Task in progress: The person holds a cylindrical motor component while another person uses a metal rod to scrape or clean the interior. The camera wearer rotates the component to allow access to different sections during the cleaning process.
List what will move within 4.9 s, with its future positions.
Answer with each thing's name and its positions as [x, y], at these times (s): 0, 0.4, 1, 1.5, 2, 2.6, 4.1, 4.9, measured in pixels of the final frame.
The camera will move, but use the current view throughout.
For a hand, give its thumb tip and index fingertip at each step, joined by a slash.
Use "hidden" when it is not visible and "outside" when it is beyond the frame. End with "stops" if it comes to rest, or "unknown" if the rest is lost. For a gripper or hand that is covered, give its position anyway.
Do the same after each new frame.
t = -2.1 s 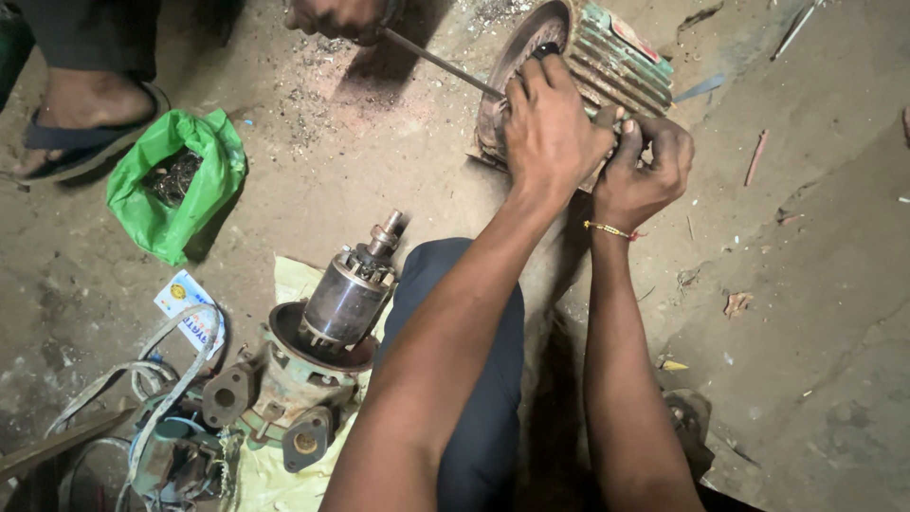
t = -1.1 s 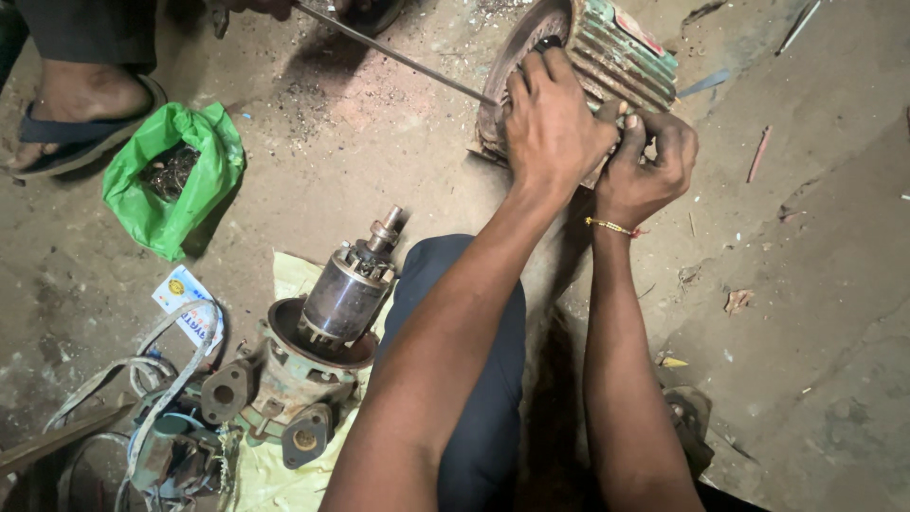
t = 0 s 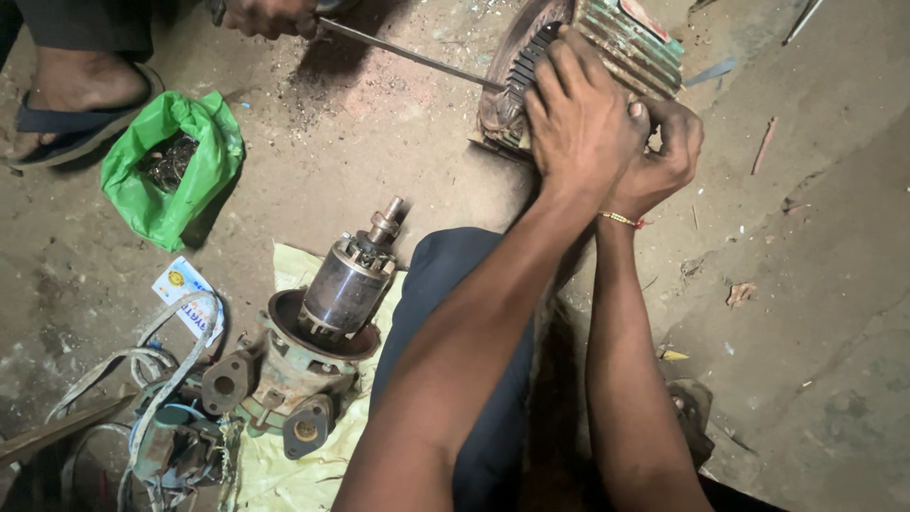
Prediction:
left hand: [638, 104]/[562, 24] [636, 105]/[563, 30] [625, 96]/[561, 30] [624, 98]/[566, 38] [624, 98]/[571, 42] [625, 96]/[568, 36] [622, 98]/[555, 35] [627, 104]/[555, 35]

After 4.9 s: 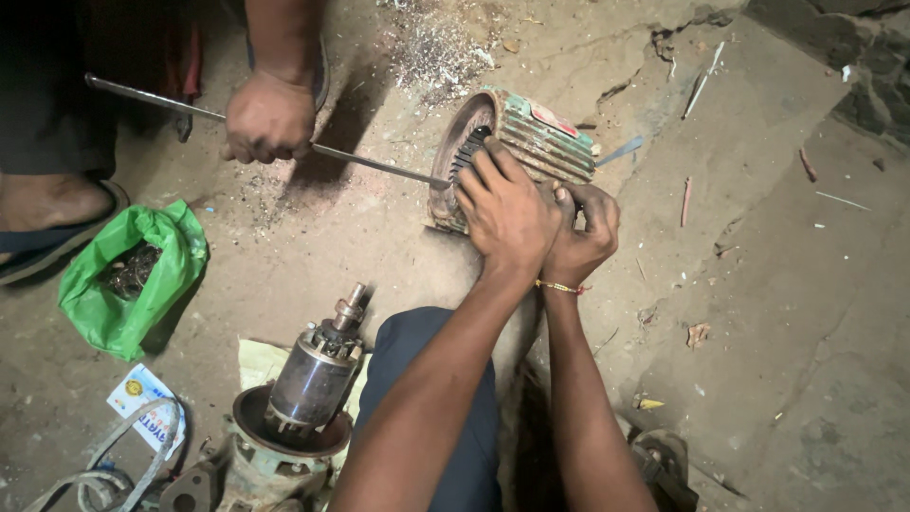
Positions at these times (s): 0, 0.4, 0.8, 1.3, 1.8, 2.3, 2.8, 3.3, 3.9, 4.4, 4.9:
left hand: [554, 187]/[484, 138] [549, 185]/[485, 139] [549, 184]/[485, 140] [548, 183]/[483, 139] [545, 184]/[482, 141] [543, 187]/[479, 146] [546, 193]/[475, 152] [539, 191]/[464, 145] [532, 189]/[457, 144] stops
right hand: [565, 192]/[571, 188] [564, 192]/[569, 190] [564, 193]/[568, 189] [564, 194]/[568, 188] [562, 195]/[566, 189] [556, 196]/[563, 193] [556, 196]/[562, 193] [534, 254]/[546, 231] [506, 259]/[530, 237] [512, 258]/[528, 237] [527, 271]/[531, 243]

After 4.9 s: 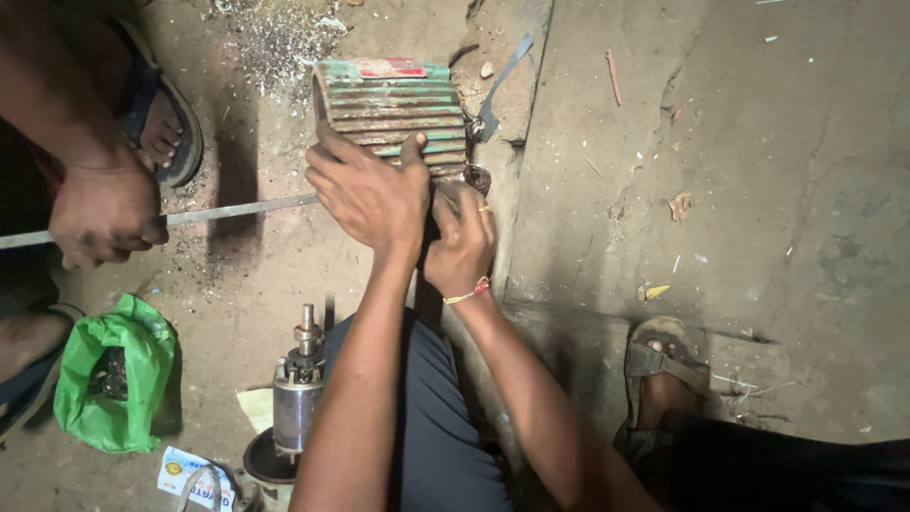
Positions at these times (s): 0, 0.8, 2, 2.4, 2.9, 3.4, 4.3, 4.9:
left hand: [417, 141]/[314, 127] [423, 137]/[326, 138] [421, 138]/[320, 138] [418, 139]/[315, 137] [417, 138]/[311, 140] [410, 142]/[303, 149] [417, 139]/[315, 138] [430, 133]/[337, 134]
right hand: [445, 222]/[437, 193] [444, 216]/[439, 188] [442, 222]/[437, 188] [440, 219]/[435, 188] [441, 223]/[434, 189] [427, 220]/[426, 188] [418, 209]/[436, 187] [419, 211]/[440, 186]

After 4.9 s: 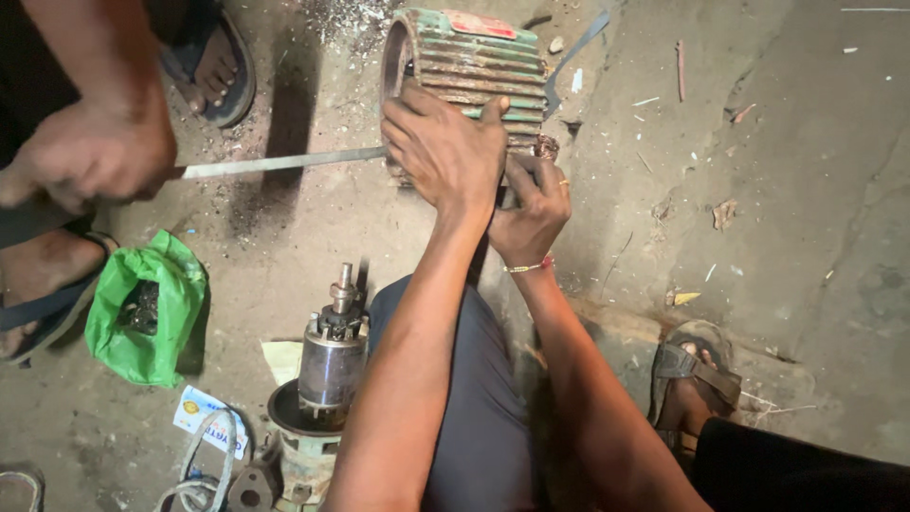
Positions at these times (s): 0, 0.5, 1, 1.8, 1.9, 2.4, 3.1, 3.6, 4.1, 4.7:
left hand: [499, 101]/[405, 90] [498, 104]/[404, 90] [497, 104]/[402, 86] [506, 112]/[428, 21] [513, 115]/[439, 13] [513, 114]/[460, 13] [536, 86]/[486, 14] stops
right hand: [475, 181]/[502, 158] [512, 144]/[513, 132] [505, 128]/[517, 126] [524, 133]/[526, 125] stops

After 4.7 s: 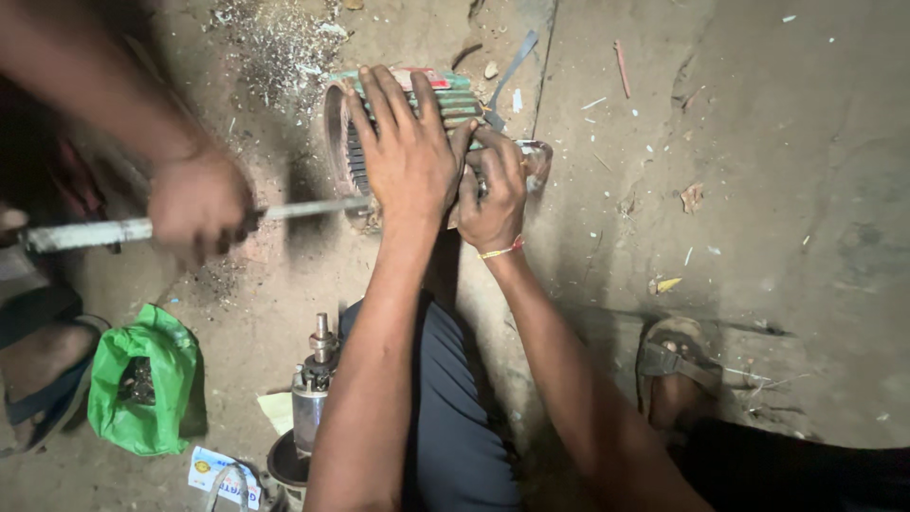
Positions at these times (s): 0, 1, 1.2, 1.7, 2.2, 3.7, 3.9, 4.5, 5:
left hand: [468, 119]/[408, 66] [457, 125]/[397, 73] [458, 123]/[398, 72] [466, 122]/[407, 72] [477, 121]/[417, 70] [450, 120]/[393, 72] [436, 123]/[378, 80] [463, 118]/[408, 70] [463, 117]/[408, 68]
right hand: [467, 172]/[468, 158] [454, 173]/[455, 163] [456, 175]/[459, 165] [467, 174]/[468, 163] [472, 168]/[474, 160] [450, 172]/[453, 163] [435, 174]/[438, 163] [464, 171]/[465, 147] [463, 171]/[462, 159]

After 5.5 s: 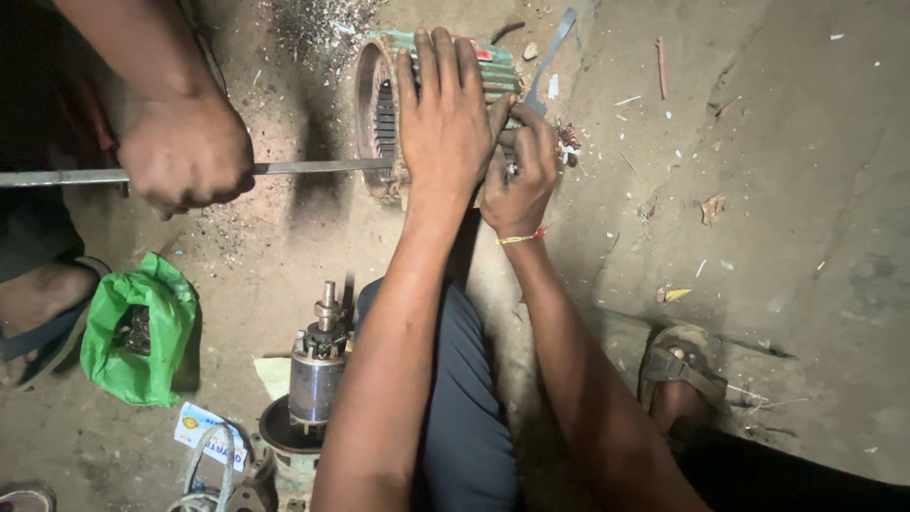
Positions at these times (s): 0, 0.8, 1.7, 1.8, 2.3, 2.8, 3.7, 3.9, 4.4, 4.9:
green ribbed motor housing: [438, 117] [427, 121] [433, 120] [433, 119] [433, 119] [439, 115] [426, 119] [431, 120] [431, 114] [411, 121]
left hand: [508, 97]/[457, 36] [483, 94]/[431, 39] [497, 94]/[446, 37] [497, 94]/[445, 37] [498, 91]/[447, 34] [514, 91]/[460, 34] [482, 98]/[433, 40] [490, 97]/[441, 40] [481, 94]/[433, 35] [457, 89]/[405, 41]
right hand: [500, 150]/[501, 139] [478, 151]/[479, 140] [492, 152]/[492, 142] [492, 152]/[492, 142] [493, 152]/[493, 143] [501, 149]/[503, 142] [477, 154]/[479, 142] [482, 154]/[485, 141] [472, 155]/[473, 138] [454, 151]/[454, 137]

